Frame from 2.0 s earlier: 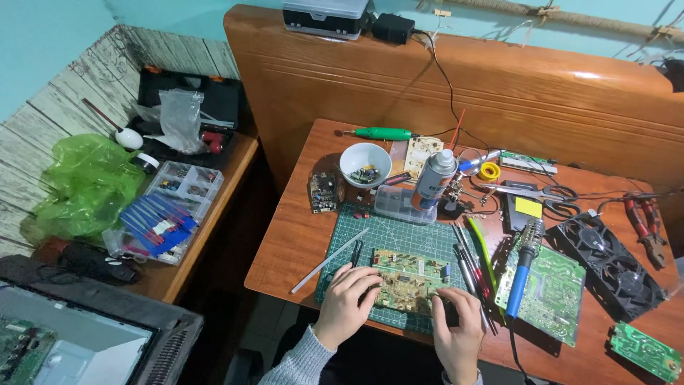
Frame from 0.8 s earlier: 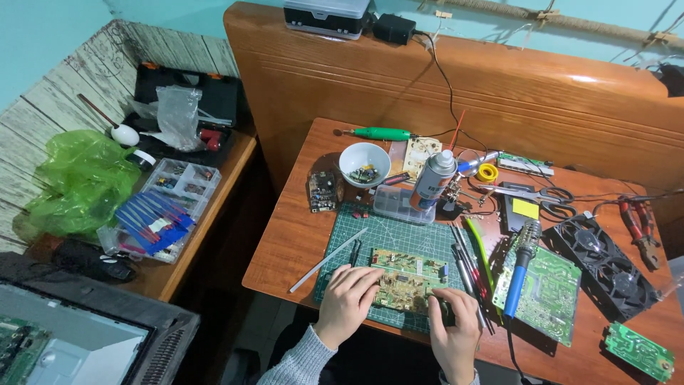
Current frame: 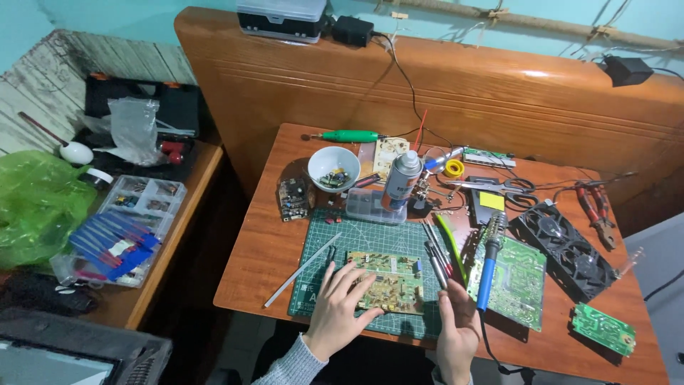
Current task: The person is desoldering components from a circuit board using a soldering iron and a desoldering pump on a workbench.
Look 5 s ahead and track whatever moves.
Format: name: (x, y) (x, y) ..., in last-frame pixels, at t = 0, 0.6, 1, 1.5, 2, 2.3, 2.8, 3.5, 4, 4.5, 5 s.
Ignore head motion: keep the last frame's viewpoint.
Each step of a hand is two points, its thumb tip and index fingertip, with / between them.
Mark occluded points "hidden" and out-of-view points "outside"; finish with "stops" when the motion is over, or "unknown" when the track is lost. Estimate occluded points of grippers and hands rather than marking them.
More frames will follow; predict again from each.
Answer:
blue-handled soldering iron: (488, 265) (496, 266) (498, 292) (478, 315) (458, 298) (470, 289) (456, 292) (451, 303) (445, 302) (440, 299) (437, 299)
left hand: (382, 311)/(374, 276) (381, 314)/(376, 278) (373, 317)/(371, 273) (378, 312)/(383, 277) (382, 304)/(385, 273) (400, 302)/(397, 292) (393, 309)/(386, 253) (387, 308)/(377, 249) stops
right hand: (446, 299)/(451, 284) (497, 273)/(514, 257) (499, 301)/(502, 286) (496, 329)/(474, 289) (451, 279)/(448, 284) (473, 280)/(469, 279) (453, 278)/(450, 282) (451, 284)/(450, 298) (442, 283)/(441, 298) (432, 278)/(434, 296) (430, 279)/(431, 294)

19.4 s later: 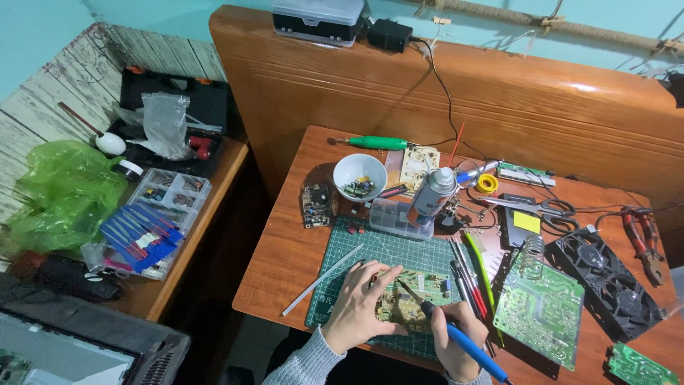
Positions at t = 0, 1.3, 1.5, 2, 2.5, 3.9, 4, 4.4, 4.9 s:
blue-handled soldering iron: (447, 327) (451, 325) (448, 324) (451, 326) (477, 343) (487, 347) (488, 346) (496, 348) (494, 347)
black tweezers: hidden hidden hidden hidden hidden (376, 292) (391, 302) (415, 314) (425, 319)
left hand: (408, 332)/(399, 266) (404, 329)/(398, 267) (404, 330)/(398, 267) (401, 327)/(399, 267) (401, 317)/(392, 267) (368, 298)/(373, 287) (386, 307)/(391, 294) (411, 318)/(410, 311) (417, 320)/(423, 311)
right hand: (436, 306)/(439, 315) (444, 304)/(445, 316) (440, 304)/(442, 313) (445, 304)/(446, 318) (479, 326)/(474, 329) (487, 326)/(480, 326) (489, 327)/(482, 326) (496, 329)/(492, 325) (496, 331)/(490, 327)

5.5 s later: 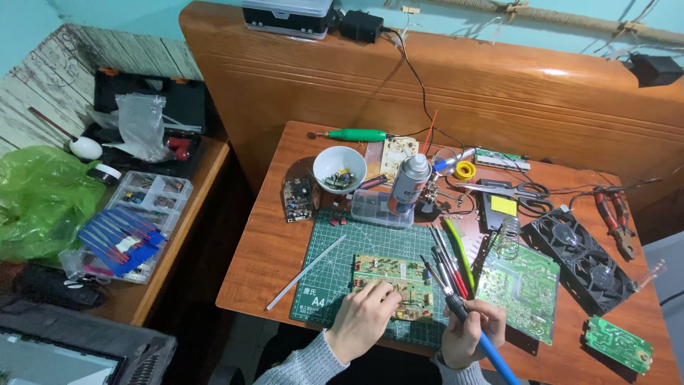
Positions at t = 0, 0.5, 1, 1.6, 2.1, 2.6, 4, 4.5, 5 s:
blue-handled soldering iron: (472, 326) (472, 326) (471, 325) (471, 325) (469, 323) (457, 313) (441, 310) stops
black tweezers: (405, 303) (406, 302) (405, 302) (405, 302) (367, 269) (366, 268) (368, 261) stops
left hand: (396, 299)/(394, 301) (395, 297)/(398, 303) (393, 296)/(396, 305) (392, 296)/(397, 305) (365, 273)/(365, 270) (364, 270)/(363, 269) (363, 266)/(363, 259) (364, 266)/(367, 262) (360, 261)/(364, 256)
right hand: (474, 309)/(469, 306) (473, 310)/(466, 305) (472, 308)/(466, 305) (473, 309)/(464, 306) (469, 306)/(463, 304) (455, 294)/(449, 296) (434, 291)/(429, 296) (438, 292)/(433, 297) (441, 292)/(435, 298)

